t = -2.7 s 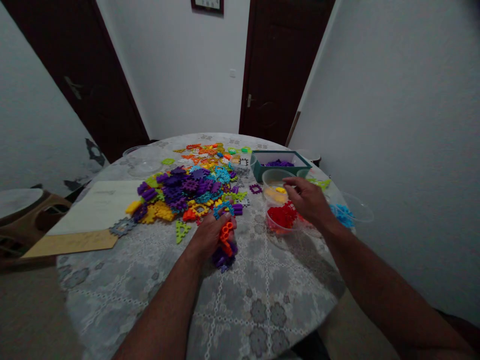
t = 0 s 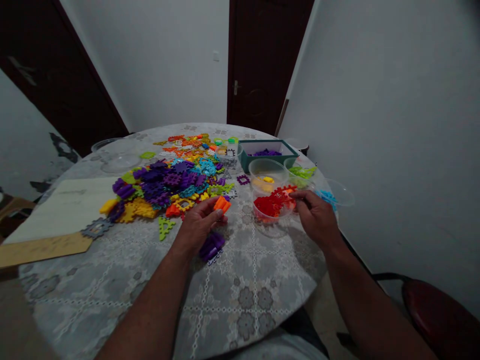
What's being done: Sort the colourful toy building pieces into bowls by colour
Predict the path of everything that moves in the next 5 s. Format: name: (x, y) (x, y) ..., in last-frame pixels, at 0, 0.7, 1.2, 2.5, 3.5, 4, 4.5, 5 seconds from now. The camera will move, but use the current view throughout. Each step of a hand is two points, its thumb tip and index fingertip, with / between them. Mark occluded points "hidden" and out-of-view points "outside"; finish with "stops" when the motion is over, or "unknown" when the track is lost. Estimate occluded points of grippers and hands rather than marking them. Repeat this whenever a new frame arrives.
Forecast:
orange double-tube toy piece: (222, 205) (231, 212) (245, 216) (312, 201) (312, 201) (312, 201) (312, 201) hidden
bunch of purple toy pieces: (211, 246) (211, 246) (211, 246) (204, 230) (196, 226) (197, 228) (228, 227) (226, 236)
left hand: (225, 210)/(222, 200) (232, 220)/(228, 209) (235, 225)/(233, 215) (208, 234)/(206, 225) (202, 232)/(197, 214) (204, 234)/(201, 215) (233, 236)/(232, 206) (237, 239)/(231, 207)
right hand: (299, 200)/(291, 196) (262, 216)/(256, 203) (253, 221)/(249, 207) (235, 266)/(225, 267) (236, 241)/(225, 228) (238, 238)/(226, 226) (239, 228)/(230, 217) (246, 224)/(239, 220)

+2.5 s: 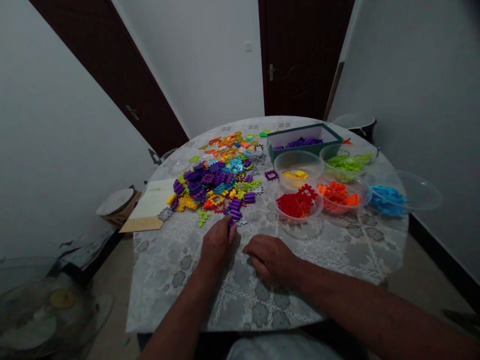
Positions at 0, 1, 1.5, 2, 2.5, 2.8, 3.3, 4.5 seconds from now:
bunch of purple toy pieces: (231, 222) (223, 219) (223, 221) (248, 223) (247, 229) (240, 223) (240, 219) (245, 223)
purple double-tube toy piece: hidden hidden hidden hidden (255, 218) (258, 217) (254, 232) hidden
left hand: (233, 226)/(232, 218) (227, 224)/(223, 208) (228, 225)/(226, 209) (252, 231)/(252, 202) (254, 234)/(252, 203) (247, 231)/(248, 202) (247, 220)/(250, 210) (247, 227)/(253, 208)
right hand: (253, 258)/(244, 257) (256, 235)/(245, 223) (258, 233)/(246, 221) (258, 223)/(250, 213) (263, 221)/(257, 217) (265, 221)/(260, 217) (261, 228)/(254, 228) (256, 220)/(251, 212)

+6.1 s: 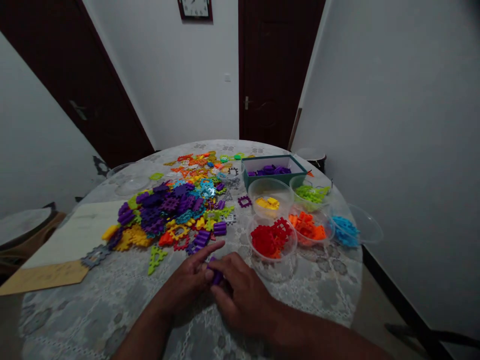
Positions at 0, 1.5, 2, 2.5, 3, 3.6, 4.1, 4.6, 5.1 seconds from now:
lime green triangle toy piece: (156, 258) (156, 258) (156, 258) (156, 258) (156, 258) (172, 296) hidden hidden hidden
left hand: (214, 273)/(223, 244) (211, 259)/(218, 257) (194, 266)/(198, 268) (113, 234)/(95, 228) unknown
right hand: (217, 290)/(206, 267) (225, 229)/(215, 225) (200, 270)/(193, 269) (203, 271)/(194, 272) (204, 269)/(194, 269) (190, 280)/(191, 268) (187, 283)/(191, 262) (194, 274)/(193, 259) (195, 269)/(195, 257)

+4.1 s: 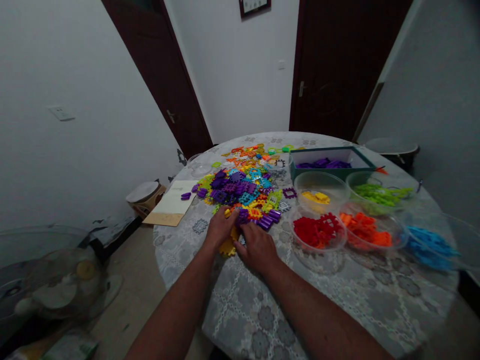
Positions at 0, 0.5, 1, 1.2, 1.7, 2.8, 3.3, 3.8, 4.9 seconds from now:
bunch of yellow, purple and orange toy pieces: hidden hidden hidden hidden (237, 219) (232, 220) (230, 223) (232, 218) (229, 207)
blue gear toy piece: hidden hidden hidden hidden hidden hidden (247, 207) (259, 202) (255, 208)
left hand: (236, 209)/(232, 210) (242, 213)/(235, 206) (243, 221)/(239, 206) (243, 220)/(241, 206) (239, 219)/(238, 207) (236, 213)/(233, 208) (235, 214)/(233, 208) (235, 211)/(233, 205) (229, 204)/(224, 198)
right hand: (236, 243)/(239, 229) (241, 239)/(241, 228) (242, 235)/(242, 227) (244, 235)/(243, 225) (246, 231)/(243, 224) (249, 230)/(243, 226) (255, 227)/(246, 213) (260, 221)/(255, 206) (258, 227)/(253, 212)

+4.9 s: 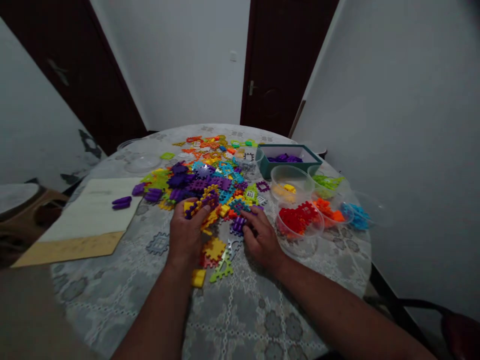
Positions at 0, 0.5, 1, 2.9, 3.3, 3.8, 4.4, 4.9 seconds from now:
bunch of yellow, purple and orange toy pieces: (208, 211) (209, 211) (214, 219) (271, 213) (277, 217) (276, 225) stops
purple square toy piece: hidden hidden hidden (272, 201) (280, 207) (284, 215) (277, 213) (283, 210)
left hand: (210, 206)/(198, 200) (212, 207)/(200, 200) (218, 208)/(207, 204) (278, 205)/(264, 197) (286, 212)/(269, 203) (286, 219)/(270, 207) (282, 218)/(267, 206) (282, 214)/(271, 207)

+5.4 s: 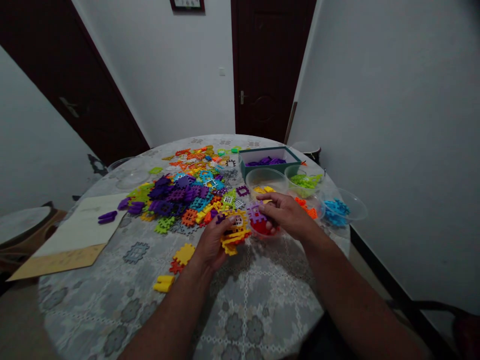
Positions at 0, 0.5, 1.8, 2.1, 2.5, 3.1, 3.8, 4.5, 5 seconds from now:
purple square toy piece: (257, 213) (273, 160) hidden hidden hidden hidden hidden hidden hidden
yellow frame toy piece: (239, 220) (239, 222) (268, 180) (262, 190) (262, 190) hidden hidden hidden hidden
yellow flat toy piece: (236, 235) (236, 236) (238, 236) (236, 235) (232, 236) (236, 224) (260, 189) hidden hidden
yellow lattice toy piece: hidden hidden hidden hidden hidden (231, 235) (228, 229) (256, 192) (259, 191)
left hand: (238, 218)/(236, 215) (238, 219)/(235, 215) (231, 212)/(234, 214) (230, 211)/(235, 215) (230, 214)/(236, 216) (227, 213)/(235, 215) (225, 213)/(232, 215) stops
right hand: (259, 208)/(255, 201) (283, 177)/(286, 160) (274, 189)/(274, 177) (253, 232)/(243, 226) (242, 238)/(238, 236) (247, 219)/(243, 221) (269, 190)/(263, 185) (260, 197)/(255, 195) (253, 216)/(245, 210)

